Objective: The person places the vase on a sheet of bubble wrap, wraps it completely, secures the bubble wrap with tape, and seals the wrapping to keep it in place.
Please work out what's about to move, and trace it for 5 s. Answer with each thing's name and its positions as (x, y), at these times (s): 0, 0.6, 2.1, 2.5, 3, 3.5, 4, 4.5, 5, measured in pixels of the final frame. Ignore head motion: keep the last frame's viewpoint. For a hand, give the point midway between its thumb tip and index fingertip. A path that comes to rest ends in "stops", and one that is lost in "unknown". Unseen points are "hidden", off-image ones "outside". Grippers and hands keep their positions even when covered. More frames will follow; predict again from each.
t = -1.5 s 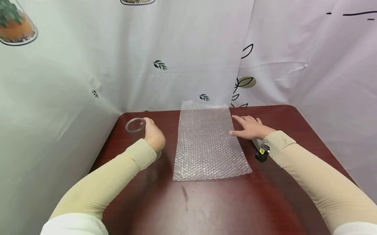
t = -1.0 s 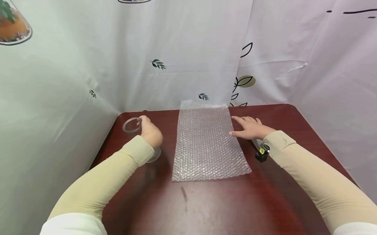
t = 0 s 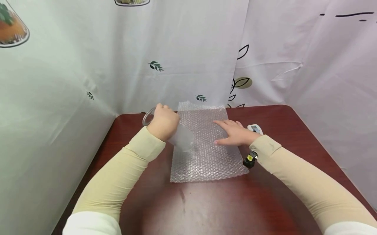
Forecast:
clear glass vase: (171, 133) (196, 136) (207, 155) stops
left hand: (168, 127) (190, 135) (205, 156) (205, 157) (205, 157) (205, 157) (204, 158) (200, 160) (200, 157)
right hand: (213, 132) (206, 135) (216, 156) (216, 155) (231, 174) (223, 180) (224, 171) (224, 167) (220, 163)

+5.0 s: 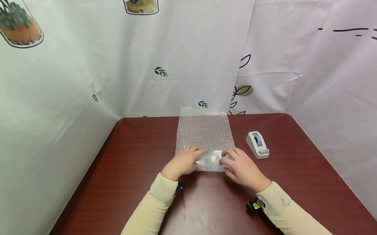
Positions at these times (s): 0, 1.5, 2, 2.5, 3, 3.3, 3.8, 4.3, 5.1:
bubble wrap sheet: (206, 144) (204, 148) (206, 149) (209, 151) (209, 152) (208, 152) (207, 150) stops
left hand: (203, 160) (198, 158) (192, 151) (201, 161) (198, 167) (198, 167) (199, 165) (199, 164) (187, 165)
right hand: (222, 167) (213, 171) (214, 171) (213, 169) (213, 167) (213, 167) (212, 161) (215, 164) (214, 160)

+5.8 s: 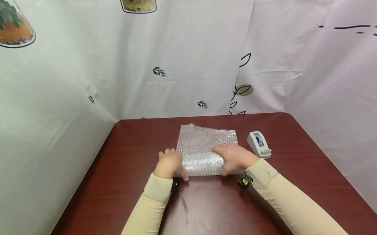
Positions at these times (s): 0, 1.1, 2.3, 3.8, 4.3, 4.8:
bubble wrap sheet: (207, 153) (209, 157) (207, 159) (205, 158) (206, 158) (206, 163)
left hand: (181, 173) (196, 170) (193, 172) (200, 165) (200, 165) (200, 168)
right hand: (216, 163) (217, 168) (211, 170) (209, 164) (207, 161) (208, 167)

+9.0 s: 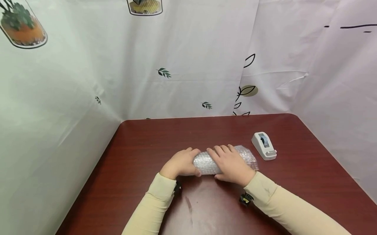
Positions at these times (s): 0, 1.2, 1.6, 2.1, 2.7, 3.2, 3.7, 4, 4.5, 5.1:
bubble wrap sheet: (211, 163) (211, 162) (211, 162) (212, 163) (211, 162) (211, 161) (211, 161) (210, 159) (210, 156) (210, 155)
right hand: (209, 165) (212, 164) (210, 162) (210, 164) (211, 164) (211, 163) (211, 162) (216, 149) (272, 148) (268, 151)

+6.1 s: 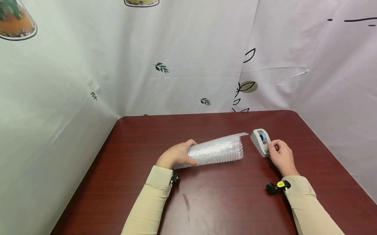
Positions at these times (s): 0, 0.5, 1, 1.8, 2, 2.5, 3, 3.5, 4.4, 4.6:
piece of clear tape: (268, 142) (271, 150) (271, 153) (271, 151) (271, 154) (256, 162) (208, 167) (204, 164) stops
right hand: (270, 146) (274, 154) (272, 158) (271, 158) (273, 160) (257, 167) (208, 170) (202, 167) stops

